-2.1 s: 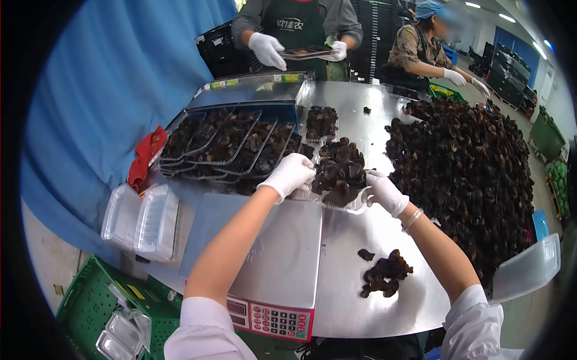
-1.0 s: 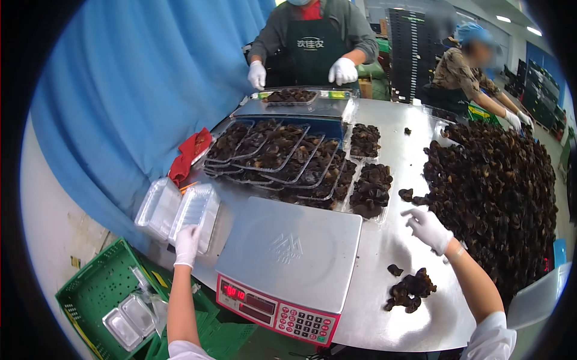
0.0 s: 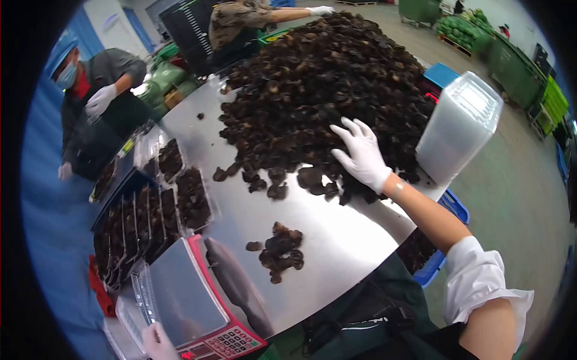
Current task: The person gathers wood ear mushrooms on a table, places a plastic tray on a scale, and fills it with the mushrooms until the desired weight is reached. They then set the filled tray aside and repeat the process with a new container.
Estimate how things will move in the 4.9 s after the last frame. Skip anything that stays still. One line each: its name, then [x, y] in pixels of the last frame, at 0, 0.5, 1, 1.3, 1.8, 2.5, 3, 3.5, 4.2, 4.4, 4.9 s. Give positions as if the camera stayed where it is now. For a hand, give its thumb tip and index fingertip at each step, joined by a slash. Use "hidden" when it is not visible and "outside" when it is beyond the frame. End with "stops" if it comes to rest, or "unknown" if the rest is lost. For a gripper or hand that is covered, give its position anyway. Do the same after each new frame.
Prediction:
clear plastic tray: [144, 297] [161, 297] stops
large bunch of wood ear mushrooms: [281, 251] [282, 247] [290, 242] [277, 244] [289, 244] [289, 244] [289, 244] [289, 244] [280, 250] [288, 244] [288, 244]
small dark mushroom scrap: hidden hidden hidden hidden [329, 220] [330, 223] [442, 186] hidden hidden hidden hidden
left hand: [148, 322]/[144, 315] [292, 268]/[261, 249] [278, 269]/[259, 256] [269, 269]/[247, 258] [280, 264]/[258, 252] [282, 263]/[262, 251] [280, 264]/[262, 251] stops
right hand: [336, 151]/[336, 127] [323, 186]/[314, 174] [298, 193]/[293, 171] [283, 263]/[271, 249] [345, 242]/[335, 220] [334, 231]/[324, 214] [443, 190]/[443, 177] [335, 276]/[322, 251] [298, 257]/[286, 237] [306, 215]/[289, 198] [334, 213]/[327, 202]

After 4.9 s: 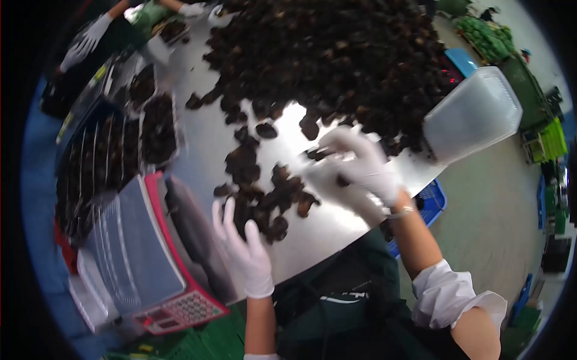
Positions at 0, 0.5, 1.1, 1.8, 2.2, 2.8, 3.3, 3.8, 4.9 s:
large bunch of wood ear mushrooms: [266, 193] [266, 193] [266, 193] [265, 187] [248, 186] [259, 194] [261, 197] [254, 200] [266, 197]
left hand: [249, 222]/[229, 203] [255, 218]/[232, 200] [254, 218]/[226, 201] [253, 219]/[222, 201] [234, 226]/[209, 208] [210, 245]/[199, 217] [210, 243]/[201, 214] [214, 239]/[205, 212] [241, 219]/[221, 205]
right hand: [330, 163]/[324, 148] [440, 172]/[435, 174] [295, 120]/[293, 92] [246, 150]/[241, 124] [274, 206]/[255, 197] [256, 132]/[250, 118] [268, 157]/[263, 155] [271, 227]/[256, 216] [240, 175]/[237, 166]

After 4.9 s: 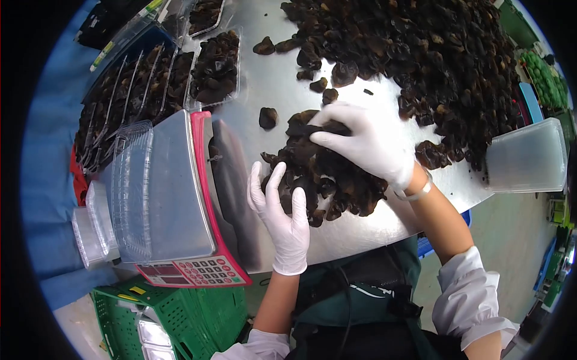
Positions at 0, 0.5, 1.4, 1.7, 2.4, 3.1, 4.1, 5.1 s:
large bunch of wood ear mushrooms: [323, 171] [323, 171] [323, 171] [323, 171] [323, 171] [323, 171] [326, 166] [337, 176]
brown wood ear mushroom piece: [305, 130] [408, 181] [385, 220] [378, 228] [315, 211] [317, 213] hidden hidden
left hand: [301, 188]/[281, 166] [301, 189]/[282, 168] [376, 233]/[374, 209] [377, 238]/[376, 213] [315, 218]/[303, 193] [299, 219]/[314, 194] [309, 191]/[293, 162] [302, 196]/[304, 169]
right hand: [319, 138]/[317, 127] [412, 178]/[405, 169] [391, 213]/[387, 212] [413, 215]/[407, 217] [487, 217]/[481, 216] [404, 221]/[402, 207] [351, 190]/[354, 151] [401, 166]/[383, 158]

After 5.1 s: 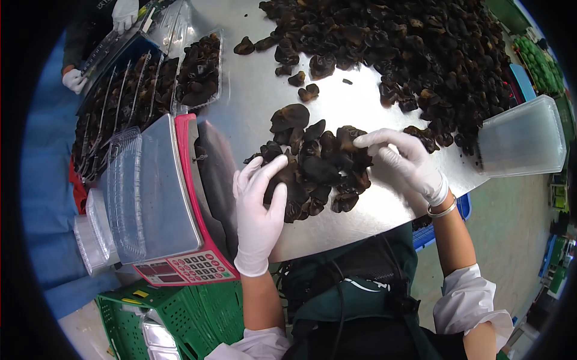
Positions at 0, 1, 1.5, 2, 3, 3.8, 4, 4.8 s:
clear plastic tray: [127, 195] [144, 193] [149, 200] stops
large bunch of wood ear mushrooms: [316, 166] [312, 167] [312, 167] [312, 170] [204, 160] [149, 207] stops
small handful of wood ear mushrooms: hidden hidden hidden hidden hidden [278, 147] [272, 148] [313, 155]
small mushroom fragment: [373, 150] [440, 164] hidden hidden hidden hidden hidden hidden
left hand: [282, 188]/[281, 161] [162, 249]/[158, 234] [284, 250]/[229, 193] [304, 224]/[265, 147] [205, 203]/[154, 131] [138, 267]/[114, 252] [287, 250]/[280, 229] [309, 172]/[286, 132]
right hand: [379, 152]/[361, 146] [444, 163]/[443, 150] [419, 180]/[412, 154] [360, 202]/[334, 131] [217, 185]/[179, 141] [238, 94]/[224, 86] [283, 176]/[268, 141] [333, 189]/[327, 115]

